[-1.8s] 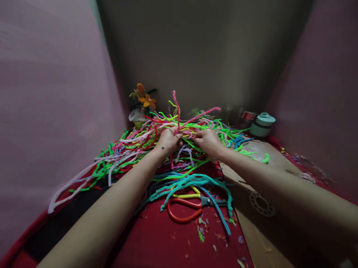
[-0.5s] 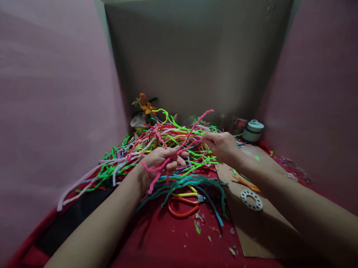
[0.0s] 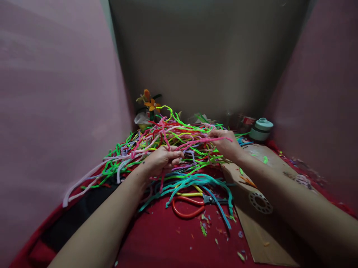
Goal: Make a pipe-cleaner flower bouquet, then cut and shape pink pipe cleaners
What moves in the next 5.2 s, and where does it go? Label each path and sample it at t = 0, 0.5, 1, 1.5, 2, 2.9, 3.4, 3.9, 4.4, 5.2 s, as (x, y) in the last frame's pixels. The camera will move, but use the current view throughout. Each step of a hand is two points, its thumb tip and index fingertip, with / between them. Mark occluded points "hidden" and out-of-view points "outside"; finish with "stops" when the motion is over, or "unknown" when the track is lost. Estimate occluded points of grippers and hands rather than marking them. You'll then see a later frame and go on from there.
bunch of pink pipe cleaners: (173, 147) (157, 137) (165, 136) (180, 130) (161, 130) (152, 130) (149, 131) (152, 131) (181, 135) (182, 133)
left hand: (183, 153)/(183, 156) (167, 138)/(171, 138) (171, 138)/(176, 136) (185, 127)/(188, 121) (167, 130)/(173, 129) (157, 130)/(162, 128) (155, 131)/(160, 129) (158, 132)/(162, 131) (190, 139)/(194, 136) (189, 138)/(191, 137)
right hand: (207, 138)/(206, 139) (210, 144)/(211, 149) (209, 141)/(211, 145) (220, 141)/(222, 142) (214, 134)/(213, 133) (197, 134)/(193, 130) (199, 140)/(194, 137) (202, 143)/(198, 140) (200, 150)/(199, 153) unknown

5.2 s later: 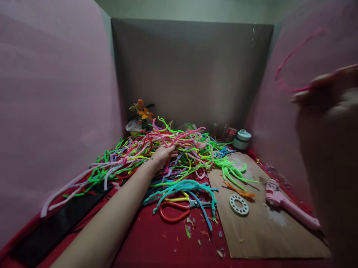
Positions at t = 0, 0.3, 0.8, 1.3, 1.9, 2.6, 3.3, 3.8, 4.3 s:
bunch of pink pipe cleaners: (172, 141) (162, 135) (173, 146) (142, 131) (140, 136) (150, 138) (178, 143) (176, 143) (171, 141)
pink pipe cleaner: hidden (218, 135) (191, 132) hidden hidden hidden hidden hidden hidden
left hand: (178, 147)/(180, 146) (170, 139)/(175, 139) (183, 144)/(186, 149) (155, 136)/(153, 138) (149, 140)/(147, 142) (159, 142)/(157, 144) (183, 149)/(183, 153) (178, 149)/(178, 154) (177, 145)/(179, 152)

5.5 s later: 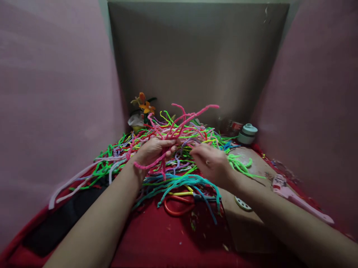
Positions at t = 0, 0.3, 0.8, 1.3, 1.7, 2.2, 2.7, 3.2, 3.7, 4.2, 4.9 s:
bunch of pink pipe cleaners: (171, 136) (168, 134) (177, 139) (178, 139) (167, 134) (157, 123) (142, 127) (142, 130) (142, 130) (145, 131) (149, 134)
pink pipe cleaner: hidden hidden hidden (229, 115) (213, 106) hidden hidden hidden hidden hidden hidden
left hand: (177, 143)/(179, 143) (175, 140)/(179, 141) (188, 145)/(189, 145) (183, 145)/(181, 149) (179, 138)/(180, 140) (169, 125)/(170, 131) (154, 133)/(145, 136) (154, 136)/(146, 140) (153, 136)/(145, 139) (156, 135)/(152, 138) (158, 138)/(155, 139)
right hand: (198, 153)/(193, 154) (198, 149)/(194, 147) (195, 146)/(194, 146) (257, 121)/(250, 125) (226, 128)/(227, 132) (179, 147)/(179, 155) (189, 145)/(182, 137) (191, 129)/(187, 125) (192, 127)/(189, 123) (177, 147)/(173, 150) unknown

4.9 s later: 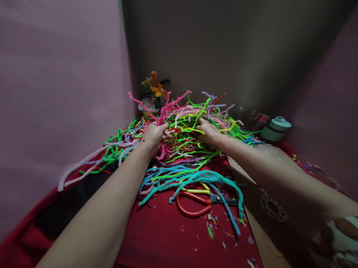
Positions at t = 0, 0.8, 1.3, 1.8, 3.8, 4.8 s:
bunch of pink pipe cleaners: (161, 120) (174, 122) (183, 126) (177, 122) (191, 123) (186, 117)
pink pipe cleaner: hidden hidden (211, 132) (217, 32) hidden hidden
left hand: (171, 125)/(168, 126) (184, 125)/(184, 126) (190, 132)/(192, 133) (186, 126)/(190, 128) (197, 134)/(197, 131) (200, 117)/(195, 125)

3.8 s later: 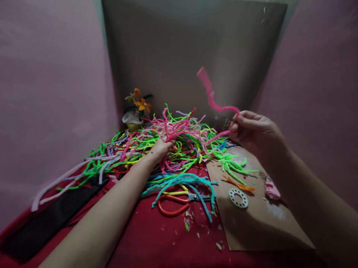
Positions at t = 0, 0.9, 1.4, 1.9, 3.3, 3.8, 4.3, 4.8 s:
bunch of pink pipe cleaners: (171, 134) (162, 130) (169, 139) (169, 144) (174, 143) (159, 130) (162, 132) (190, 144)
bunch of teal pipe cleaners: (178, 181) (178, 181) (178, 181) (178, 181) (178, 181) (167, 181) (168, 165) (181, 175)
left hand: (176, 143)/(176, 140) (173, 130)/(170, 136) (180, 145)/(177, 147) (173, 144)/(171, 147) (178, 155)/(167, 155) (169, 139)/(156, 141) (174, 140)/(163, 143) (177, 151)/(179, 148)
right hand: (233, 122)/(234, 123) (174, 166)/(173, 174) (186, 153)/(183, 155) (224, 136)/(224, 144) (203, 154)/(201, 157) (180, 187)/(179, 177) (181, 159)/(178, 159) (180, 164)/(172, 153)

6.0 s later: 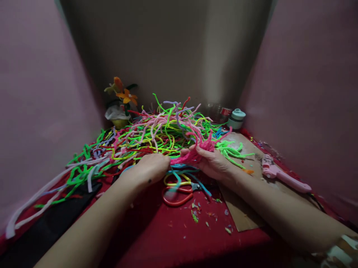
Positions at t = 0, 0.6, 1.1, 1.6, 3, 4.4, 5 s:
bunch of pink pipe cleaners: (191, 154) (179, 149) (194, 154) (186, 161) (217, 179) stops
left hand: (169, 166)/(166, 170) (168, 163)/(165, 154) (166, 162)/(162, 167) (162, 157)/(162, 160) (171, 160)/(176, 155) (155, 124)/(156, 128) (148, 134)/(148, 135)
right hand: (196, 145)/(193, 148) (198, 150)/(196, 149) (208, 148)/(203, 142) (187, 151)/(181, 151) (277, 143)/(271, 146) (191, 181)/(191, 192) (191, 174)/(186, 182)

